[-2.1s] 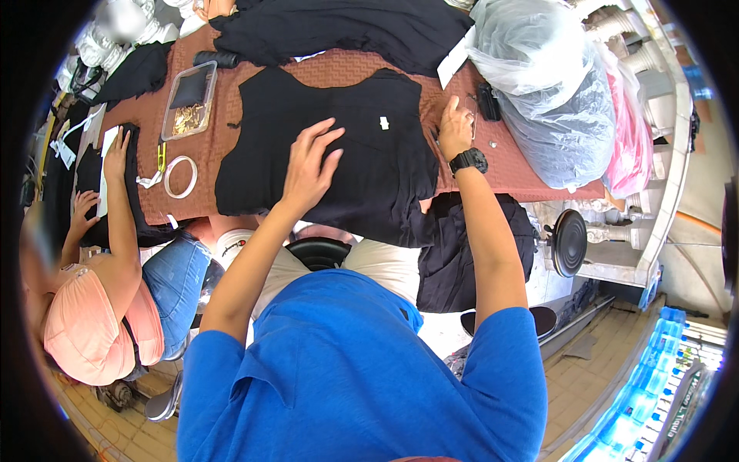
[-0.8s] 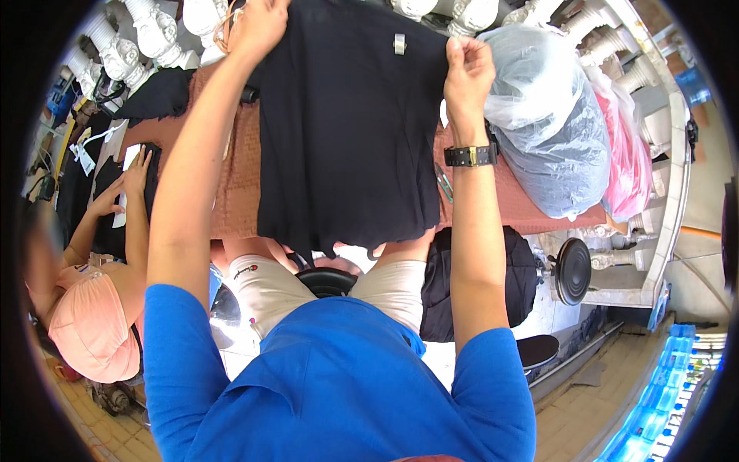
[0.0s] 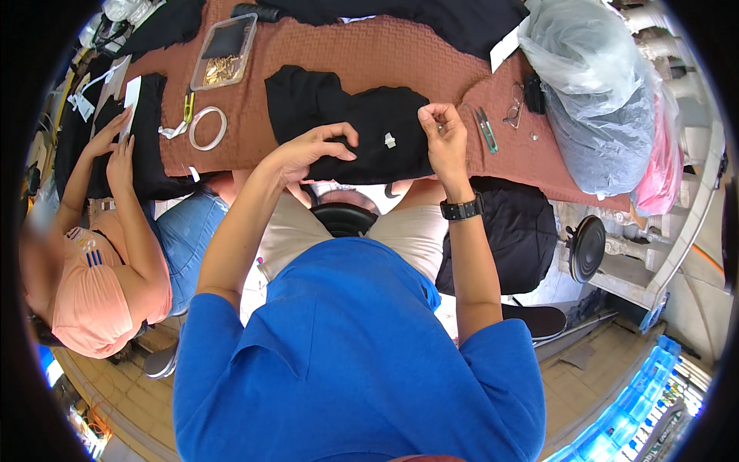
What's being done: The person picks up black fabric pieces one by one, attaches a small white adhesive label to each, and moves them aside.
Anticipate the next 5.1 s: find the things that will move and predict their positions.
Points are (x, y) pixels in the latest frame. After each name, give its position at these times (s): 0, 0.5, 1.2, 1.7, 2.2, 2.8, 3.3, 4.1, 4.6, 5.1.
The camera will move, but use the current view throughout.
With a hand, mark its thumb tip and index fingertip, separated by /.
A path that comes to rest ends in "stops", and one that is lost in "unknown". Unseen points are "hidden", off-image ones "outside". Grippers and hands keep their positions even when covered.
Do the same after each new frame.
small white adhesive label: (390, 140) (389, 159) (383, 122) (376, 132) (375, 130) (377, 133) (377, 134) (381, 135) (376, 128) (378, 126)
left hand: (351, 161)/(361, 150) (372, 156)/(386, 150) (357, 109)/(390, 80) (375, 132)/(379, 86) (374, 132)/(376, 84) (377, 134)/(376, 83) (375, 134)/(374, 88) (381, 136)/(376, 86) (377, 130)/(371, 79) (381, 130)/(372, 78)
right hand: (421, 111)/(422, 112) (429, 122)/(430, 120) (399, 116)/(392, 106) (392, 146)/(379, 130) (389, 140)/(377, 124) (395, 146)/(382, 125) (391, 140)/(383, 120) (426, 123)/(421, 120) (457, 147)/(457, 141) (399, 134)/(398, 124)

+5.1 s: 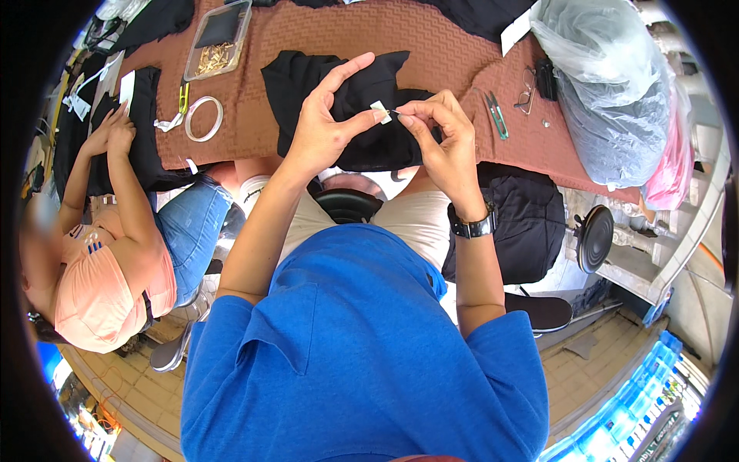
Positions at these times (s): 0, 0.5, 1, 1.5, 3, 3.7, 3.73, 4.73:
right hand: (404, 120)/(402, 110) (406, 117)/(400, 107) (404, 117)/(399, 107) (404, 118)/(400, 108) (462, 118)/(471, 116) (421, 116)/(415, 107) (418, 117)/(412, 108) (408, 114)/(401, 101)

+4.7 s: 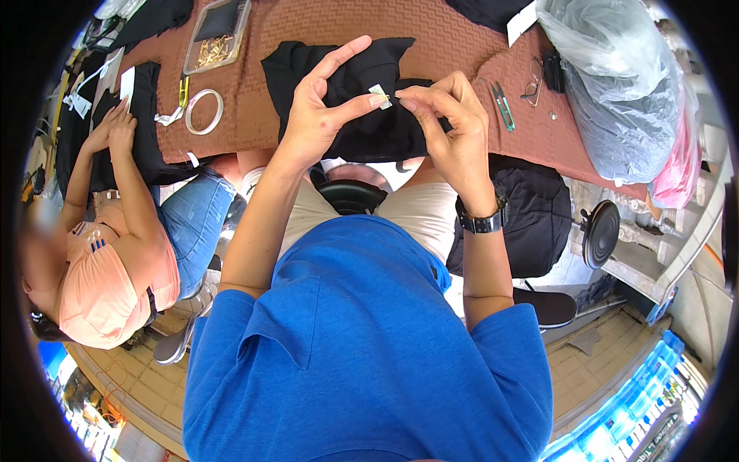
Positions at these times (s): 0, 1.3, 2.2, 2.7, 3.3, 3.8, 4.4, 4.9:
left hand: (382, 103)/(370, 43) (385, 105)/(377, 50) (384, 108)/(375, 50) (383, 107)/(375, 52) stops

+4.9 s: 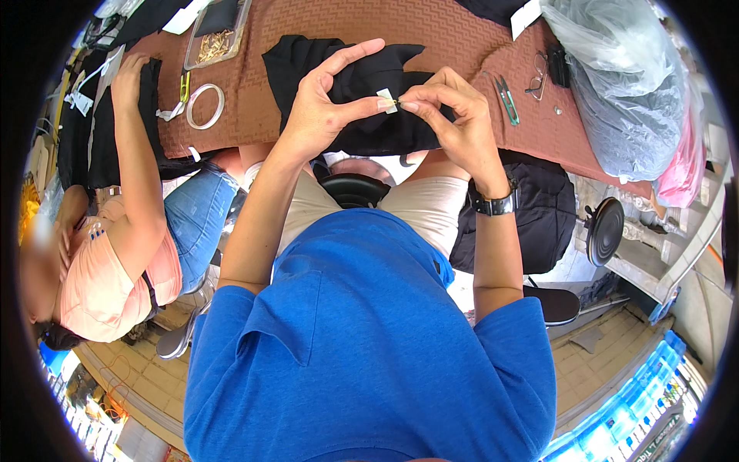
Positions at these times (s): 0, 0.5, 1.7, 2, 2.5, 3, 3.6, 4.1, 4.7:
black fabric piece: (355, 92) (356, 94) (355, 92) (355, 93) (355, 88) (355, 87) (353, 91) (360, 94) (376, 80)
right hand: (410, 106)/(406, 97) (409, 109)/(405, 105) (403, 101)/(403, 99) (422, 122)/(437, 115) (419, 102)/(417, 93) (412, 107)/(405, 92) (413, 107)/(406, 95) (412, 84)/(432, 61) (385, 15)/(384, 11)

